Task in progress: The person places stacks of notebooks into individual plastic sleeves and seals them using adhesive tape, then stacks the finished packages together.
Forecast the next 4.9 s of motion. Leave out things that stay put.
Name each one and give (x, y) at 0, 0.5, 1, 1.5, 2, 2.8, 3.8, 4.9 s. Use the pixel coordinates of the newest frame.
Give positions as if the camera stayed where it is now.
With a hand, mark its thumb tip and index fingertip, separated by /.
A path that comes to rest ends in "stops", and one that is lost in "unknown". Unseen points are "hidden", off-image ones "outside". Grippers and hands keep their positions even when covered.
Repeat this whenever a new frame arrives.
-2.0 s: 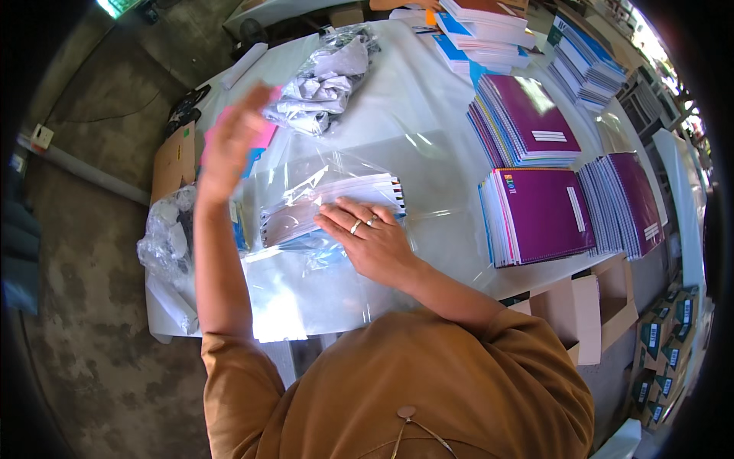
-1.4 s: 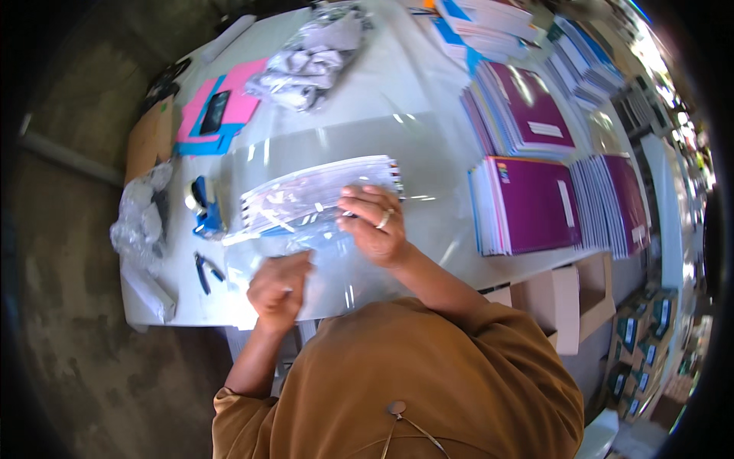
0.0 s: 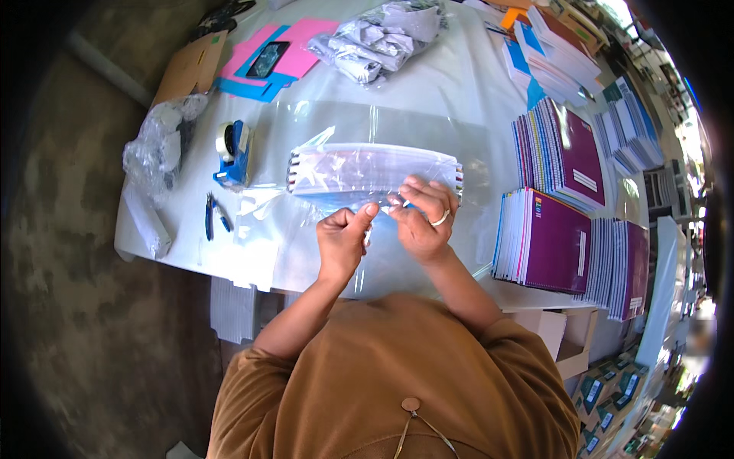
plastic-wrapped stack of spiral notebooks: (374, 178) (385, 173) (401, 176) (440, 185) (393, 169) (403, 152) (405, 163) (403, 163)
left hand: (376, 205)/(363, 235) (402, 247)/(399, 260) (291, 155)/(284, 122) (255, 54)/(261, 94) (328, 177)/(311, 138) (426, 194)/(399, 133) (409, 182)/(421, 174) (197, 192)/(210, 188)
right hand: (394, 199)/(397, 207) (332, 183)/(336, 137) (433, 216)/(458, 168) (537, 77)/(519, 86) (367, 215)/(375, 165) (407, 172)/(419, 137) (422, 182)/(437, 180) (425, 177)/(429, 184)

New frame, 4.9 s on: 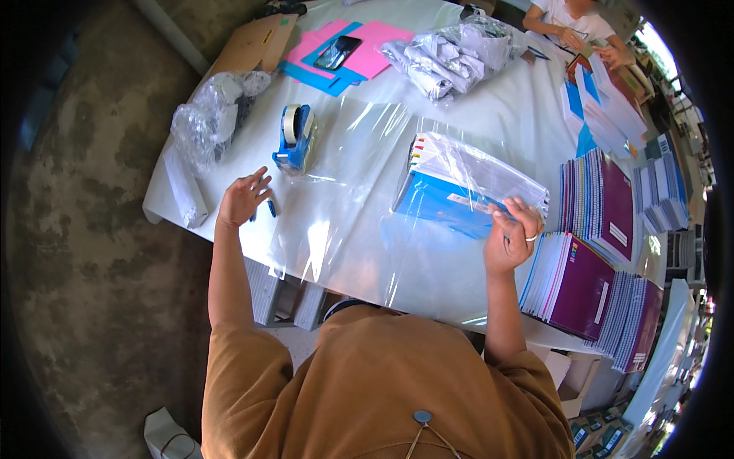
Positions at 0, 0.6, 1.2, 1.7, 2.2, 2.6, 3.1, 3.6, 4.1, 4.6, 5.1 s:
plastic-wrapped stack of spiral notebooks: (470, 189) (468, 185) (472, 188) (463, 189) (444, 193) (429, 267) (541, 278) (648, 319) (647, 321) (608, 311) (587, 309)
plastic-wrapped purple notebook pack with barcode: (646, 325) (646, 325) (646, 325) (646, 325) (646, 325) (646, 325) (646, 325) (646, 325) (646, 325) (646, 325) (637, 341)
left hand: (244, 172)/(259, 170) (291, 141)/(289, 148) (247, 153)/(249, 165) (455, 225)/(430, 255) (395, 215)/(382, 231) (400, 231)/(408, 244) (515, 247)/(520, 244) (661, 315)/(652, 313) (655, 303)/(638, 310) (625, 294)/(614, 297) (599, 287)/(590, 290)
right hand: (488, 207)/(492, 215) (484, 206)/(489, 215) (485, 204)/(490, 214) (476, 215)/(479, 219) (472, 246)/(472, 211) (455, 330)/(456, 303) (548, 354)/(574, 361) (627, 380)/(622, 354) (631, 370)/(634, 351) (619, 358)/(612, 353) (614, 360)/(612, 357)

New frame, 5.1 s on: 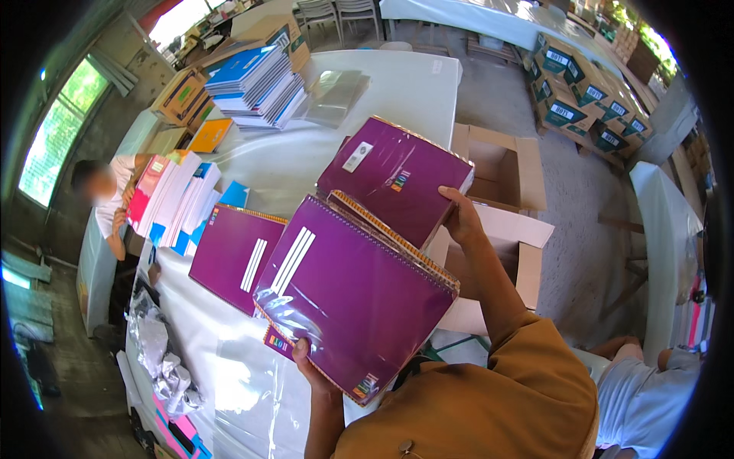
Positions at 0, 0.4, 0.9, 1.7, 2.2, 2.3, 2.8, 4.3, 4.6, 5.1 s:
plastic-wrapped stack of spiral notebooks: (350, 296) (345, 258) (368, 154) (352, 200) (355, 209) (352, 211) (361, 191) (343, 197) stops
plastic-wrapped purple notebook pack with barcode: (396, 178) (456, 127) (506, 98) (369, 139) (367, 144) (365, 146) (370, 136) (346, 153) stops
clear plastic sheet: hidden hidden hidden hidden hidden hidden hidden (283, 431) (283, 431) (284, 412)
left hand: (294, 340)/(315, 318) (288, 298)/(305, 277) (350, 175)/(358, 179) (269, 145)/(282, 136) (261, 157)/(277, 147) (258, 159)/(273, 149) (274, 163)/(279, 166) (314, 434)/(289, 428) (282, 456)/outside outside
right hand: (440, 191)/(437, 188) (501, 156)/(507, 141) (574, 148)/(570, 126) (454, 101)/(437, 102) (460, 123)/(434, 126) (459, 124)/(431, 125) (463, 126)/(451, 132) (342, 381)/(332, 363) (348, 380)/(338, 364) (330, 397)/(316, 385)

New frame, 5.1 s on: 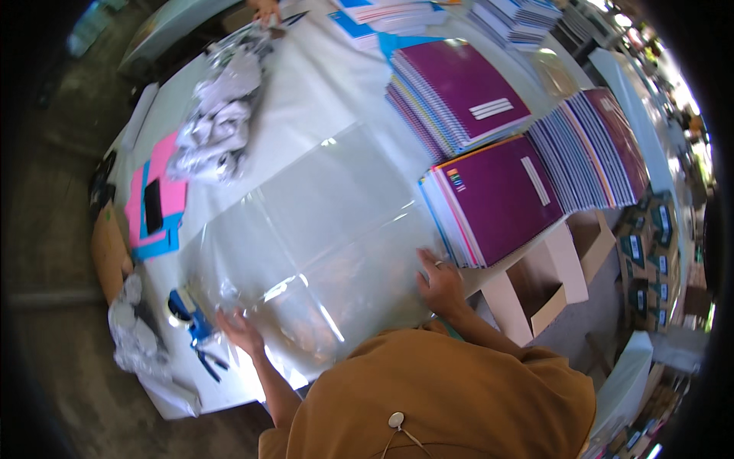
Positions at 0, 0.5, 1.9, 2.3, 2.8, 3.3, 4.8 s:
notebook stack with purple and blue covers: (459, 92) (456, 96) (416, 116) (323, 245) (322, 304) (286, 263) (296, 276)
left hand: (234, 310)/(219, 309) (316, 200)/(315, 191) (379, 106)/(386, 120) (211, 256)/(263, 269) (303, 329)/(277, 308) (270, 308)/(274, 309) (207, 288)/(213, 281)
right hand: (422, 270)/(421, 249) (513, 95)/(516, 107) (489, 133)/(490, 101) (391, 247)/(386, 170) (351, 313)/(344, 252) (319, 281)/(329, 265) (405, 208)/(407, 206)

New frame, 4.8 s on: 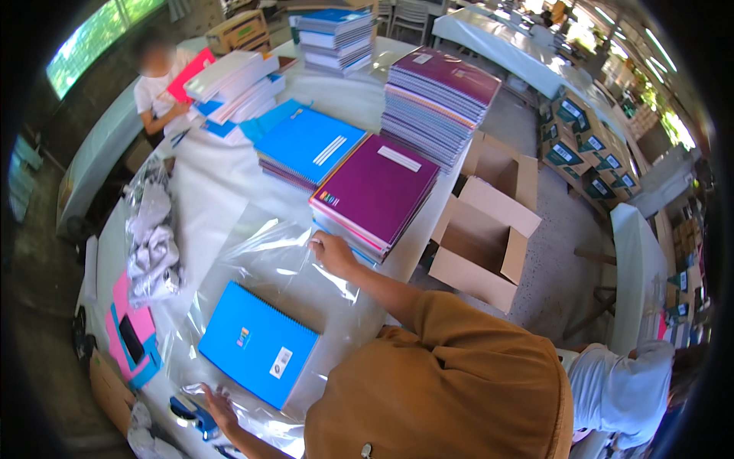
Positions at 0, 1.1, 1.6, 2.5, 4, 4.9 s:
clear plastic sheet: (275, 327) (261, 333) (255, 337) (259, 342) (255, 346) (256, 351)
left hand: (200, 390)/(205, 386) (202, 412)/(202, 413) (214, 405)/(211, 406) (212, 396)/(211, 398) (198, 341)/(192, 340) (241, 353)/(222, 341)
right hand: (309, 246)/(311, 244) (305, 242)/(307, 241) (310, 238)/(311, 236) (313, 235)/(316, 233) (256, 368)/(264, 362) (257, 368)/(260, 364)

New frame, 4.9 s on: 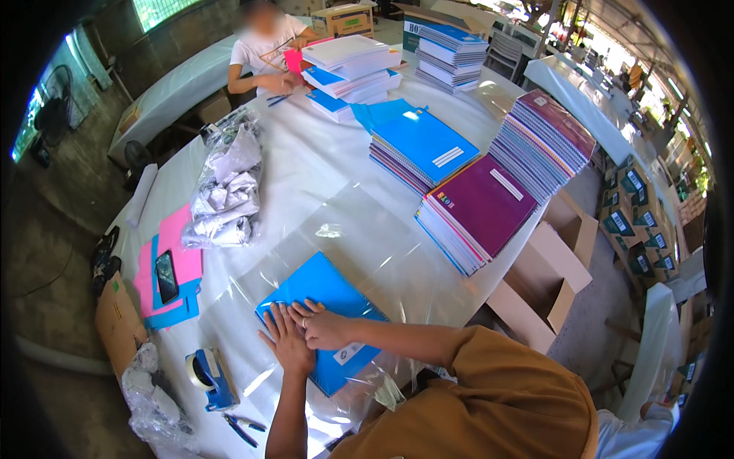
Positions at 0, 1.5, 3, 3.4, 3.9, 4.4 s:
notebook stack with purple and blue covers: (323, 321) (326, 315) (324, 311) (301, 323) stops
clear plastic sheet: (327, 327) (331, 322) (330, 319) (304, 321) stops
left hand: (300, 326)/(281, 308) (212, 391)/(221, 392) (269, 318)/(271, 324) (270, 380)/(244, 352) (283, 352)/(234, 355) (315, 334)/(291, 321)
right hand: (312, 346)/(316, 343) (327, 336)/(290, 308) (339, 275)/(342, 274) (348, 315)/(334, 260) (348, 344)/(357, 311) (316, 285)/(313, 249)

